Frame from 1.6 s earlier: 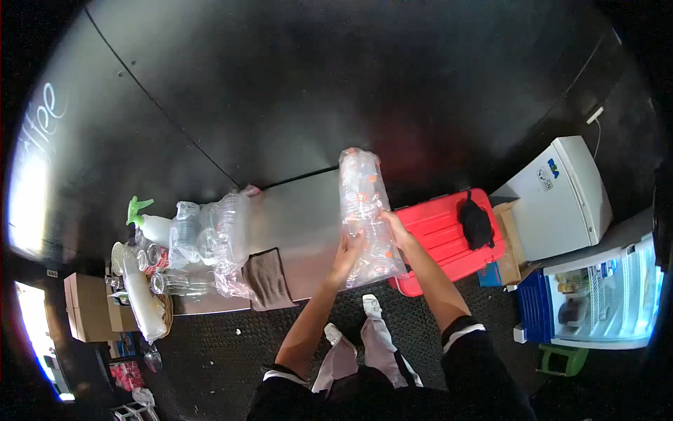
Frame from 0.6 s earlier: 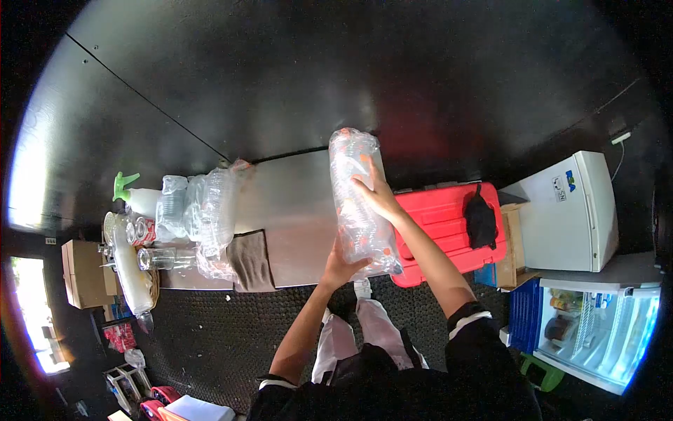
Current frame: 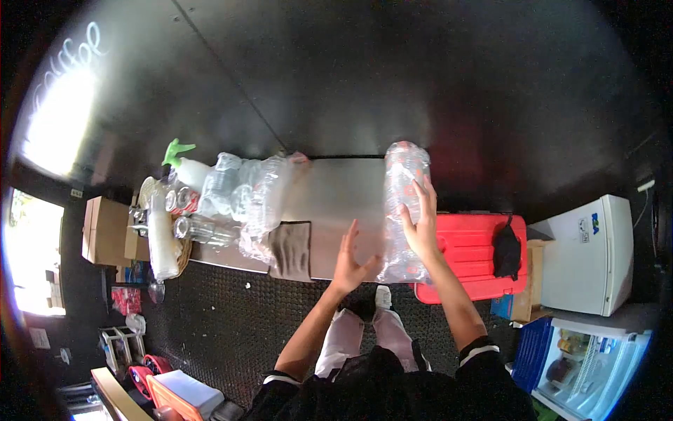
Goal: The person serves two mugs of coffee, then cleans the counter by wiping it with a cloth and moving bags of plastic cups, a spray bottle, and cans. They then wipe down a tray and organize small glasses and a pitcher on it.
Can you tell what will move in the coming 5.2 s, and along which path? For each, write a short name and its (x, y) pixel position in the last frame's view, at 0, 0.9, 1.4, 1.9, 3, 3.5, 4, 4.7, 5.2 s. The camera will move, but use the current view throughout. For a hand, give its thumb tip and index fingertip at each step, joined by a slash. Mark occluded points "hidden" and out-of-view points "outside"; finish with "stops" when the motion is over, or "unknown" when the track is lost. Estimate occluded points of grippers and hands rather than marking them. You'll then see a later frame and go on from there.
shorter bag of orange-printed plastic cups: (268, 200) (269, 199) (284, 205) (267, 200) (314, 219) (324, 226) (326, 222) (326, 220) (317, 219)
left hand: (378, 256)/(354, 220) (254, 231)/(253, 219) (271, 214)/(271, 209) (254, 208)/(262, 196) (307, 255)/(323, 233) (316, 244)/(317, 239) (307, 247)/(306, 225) (325, 235)/(326, 226) (313, 223)/(322, 223)
right hand: (400, 205)/(414, 179) (258, 205)/(285, 187) (277, 211)/(292, 197) (258, 221)/(277, 197) (317, 250)/(328, 226) (325, 274)/(328, 264) (339, 265)/(349, 261) (318, 259)/(325, 257) (314, 282)/(317, 273)

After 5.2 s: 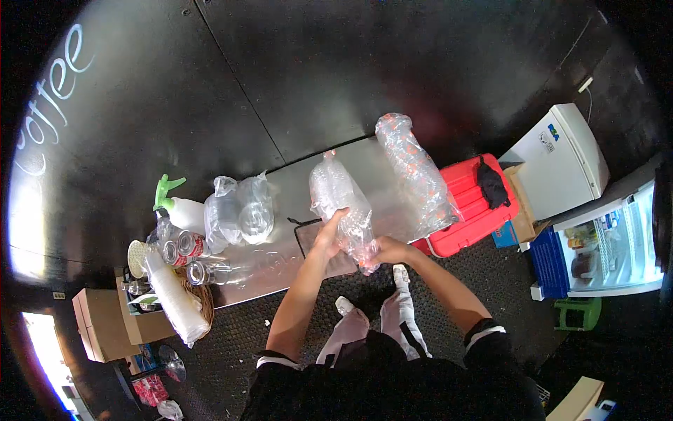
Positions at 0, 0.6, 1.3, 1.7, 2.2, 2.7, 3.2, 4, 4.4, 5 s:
shorter bag of orange-printed plastic cups: (341, 205) (339, 206) (341, 209) (293, 224) (247, 235) (239, 244) (243, 244) (261, 227) (254, 229) (252, 239)
gray-brown cloth with black trim: (319, 247) (319, 247) (319, 247) (319, 247) (355, 193) (347, 194) (325, 232) (328, 233) (381, 223) (310, 241)
left hand: (344, 206)/(345, 209) (348, 222)/(348, 220) (321, 216)/(334, 215) (273, 241)/(286, 232) (233, 255)/(243, 244) (219, 265)/(232, 250) (223, 268)/(237, 251) (241, 248)/(253, 234) (233, 252)/(246, 238) (229, 262)/(242, 245)
right hand: (365, 262)/(362, 254) (362, 223)/(357, 212) (359, 216)/(353, 210) (331, 222)/(333, 206) (347, 183)/(355, 164) (335, 192)/(329, 175) (326, 245)/(316, 228) (318, 247)/(307, 228) (370, 224)/(377, 201) (297, 256)/(287, 236)

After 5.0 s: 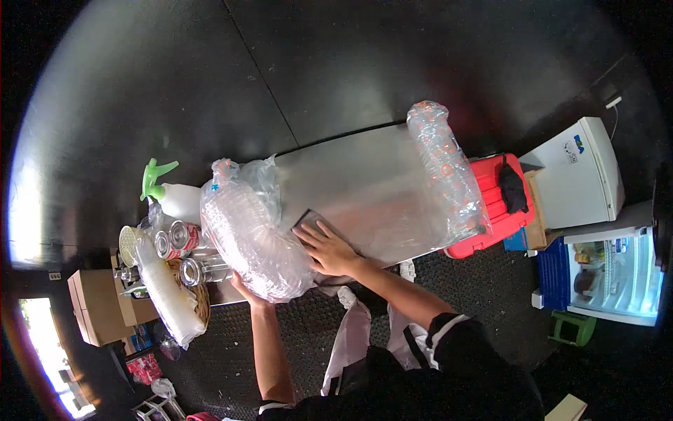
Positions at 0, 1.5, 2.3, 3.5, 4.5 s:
shorter bag of orange-printed plastic cups: (254, 238) (396, 166) (406, 154) (406, 165) (406, 165)
loose clear bag of round lids: (263, 184) (263, 184) (263, 184) (263, 184) (288, 184)
gray-brown cloth with black trim: (324, 245) (351, 236) (351, 236) (348, 232) (356, 215)
left hand: (227, 268)/(243, 244) (397, 166)/(396, 164) (429, 187)/(404, 140) (260, 227)/(240, 211) (291, 181)/(264, 182)
right hand: (307, 258)/(296, 235) (459, 172)/(464, 158) (455, 175)/(463, 150) (329, 228)/(329, 205) (334, 206)/(336, 182)

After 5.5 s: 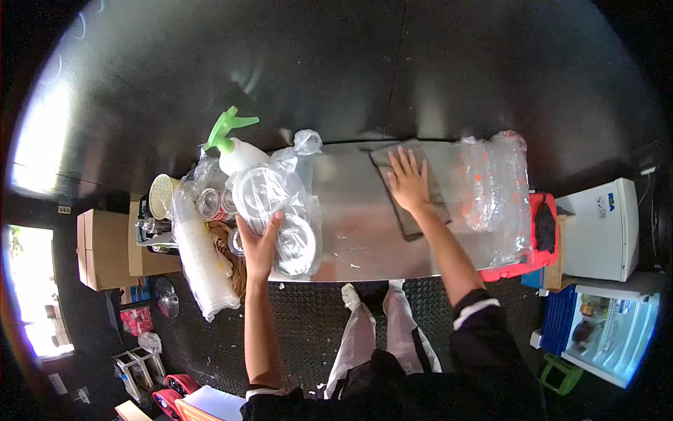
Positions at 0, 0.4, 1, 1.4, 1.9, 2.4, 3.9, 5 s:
loose clear bag of round lids: (277, 219) (277, 228) (327, 226) (402, 196) (443, 174) (447, 171) (448, 180) (448, 180)
knotted clear bag of stacked lids: (294, 161) (294, 161) (294, 161) (294, 161) (294, 161) (294, 161) (331, 163) (402, 232)
gray-brown cloth with black trim: (410, 189) (394, 210) (374, 265) (342, 253) stops
left hand: (277, 209)/(255, 199) (277, 220)/(256, 204) (332, 217)/(311, 199) (411, 189)/(381, 172) (439, 171)/(413, 159) (438, 199)/(426, 177) (303, 160)/(310, 154) (367, 217)/(408, 210)
right hand: (385, 175)/(385, 155) (369, 203)/(367, 182) (343, 265)/(337, 255) (416, 234)/(419, 225) (451, 204)/(449, 200) (438, 229)/(456, 207) (336, 178)/(362, 156) (409, 294)/(391, 297)

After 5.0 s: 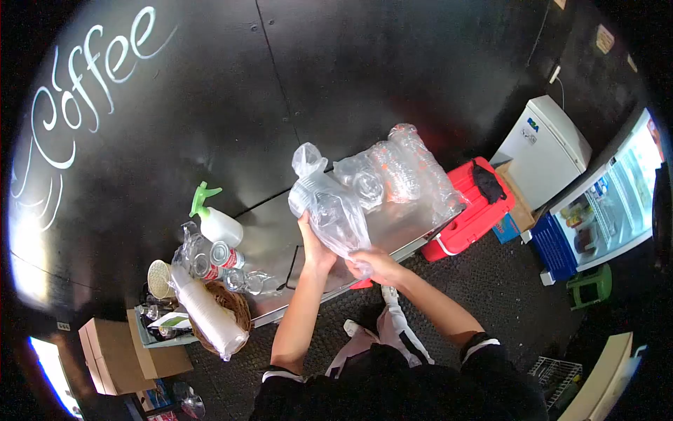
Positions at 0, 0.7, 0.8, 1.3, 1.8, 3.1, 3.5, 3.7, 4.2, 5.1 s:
knotted clear bag of stacked lids: (327, 207) (346, 212) (346, 212) (355, 226) (383, 223) (414, 210) (414, 214) (416, 212) (417, 214) (404, 226)
left hand: (303, 207)/(329, 197) (323, 213)/(349, 206) (325, 217)/(349, 209) (335, 232)/(357, 226) (373, 227)/(385, 227) (414, 232)/(401, 216) (413, 240)/(395, 224) (425, 241)/(408, 227) (420, 242)/(405, 226) (400, 236)/(400, 232)
right hand: (352, 243)/(344, 255) (363, 255)/(354, 248) (362, 250)/(356, 238) (375, 244)/(371, 235) (402, 221)/(401, 223) (430, 214)/(432, 222) (440, 221)/(439, 222) (434, 220)/(437, 216) (428, 220)/(439, 219) (419, 242)/(423, 230)

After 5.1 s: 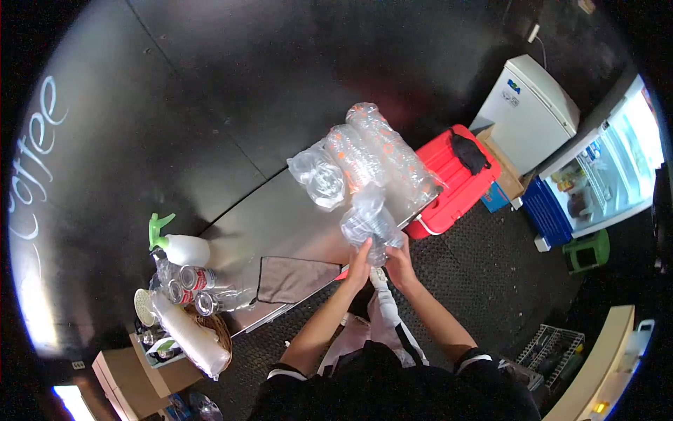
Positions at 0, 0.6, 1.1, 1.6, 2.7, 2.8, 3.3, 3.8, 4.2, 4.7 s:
knotted clear bag of stacked lids: (370, 224) (287, 183) stops
gray-brown cloth with black trim: (292, 280) (292, 280) (292, 280) (292, 280) (276, 258) (291, 251) (284, 295) (303, 285) (299, 355) (281, 383)
left hand: (366, 237)/(368, 229) (280, 191)/(273, 198) (273, 190)/(263, 197) (266, 225)/(243, 221) (222, 317)/(197, 313) (223, 322)/(198, 318) (255, 342)/(233, 338) (295, 360)/(271, 355) (318, 370)/(269, 356) (262, 402)/(261, 380)
right hand: (387, 244)/(392, 227) (294, 188)/(301, 190) (301, 196)/(306, 172) (289, 240)/(275, 219) (270, 267)/(259, 253) (275, 259)/(269, 241) (291, 307)/(275, 300) (311, 300)/(302, 286) (288, 360)/(286, 348) (284, 387)/(283, 382)

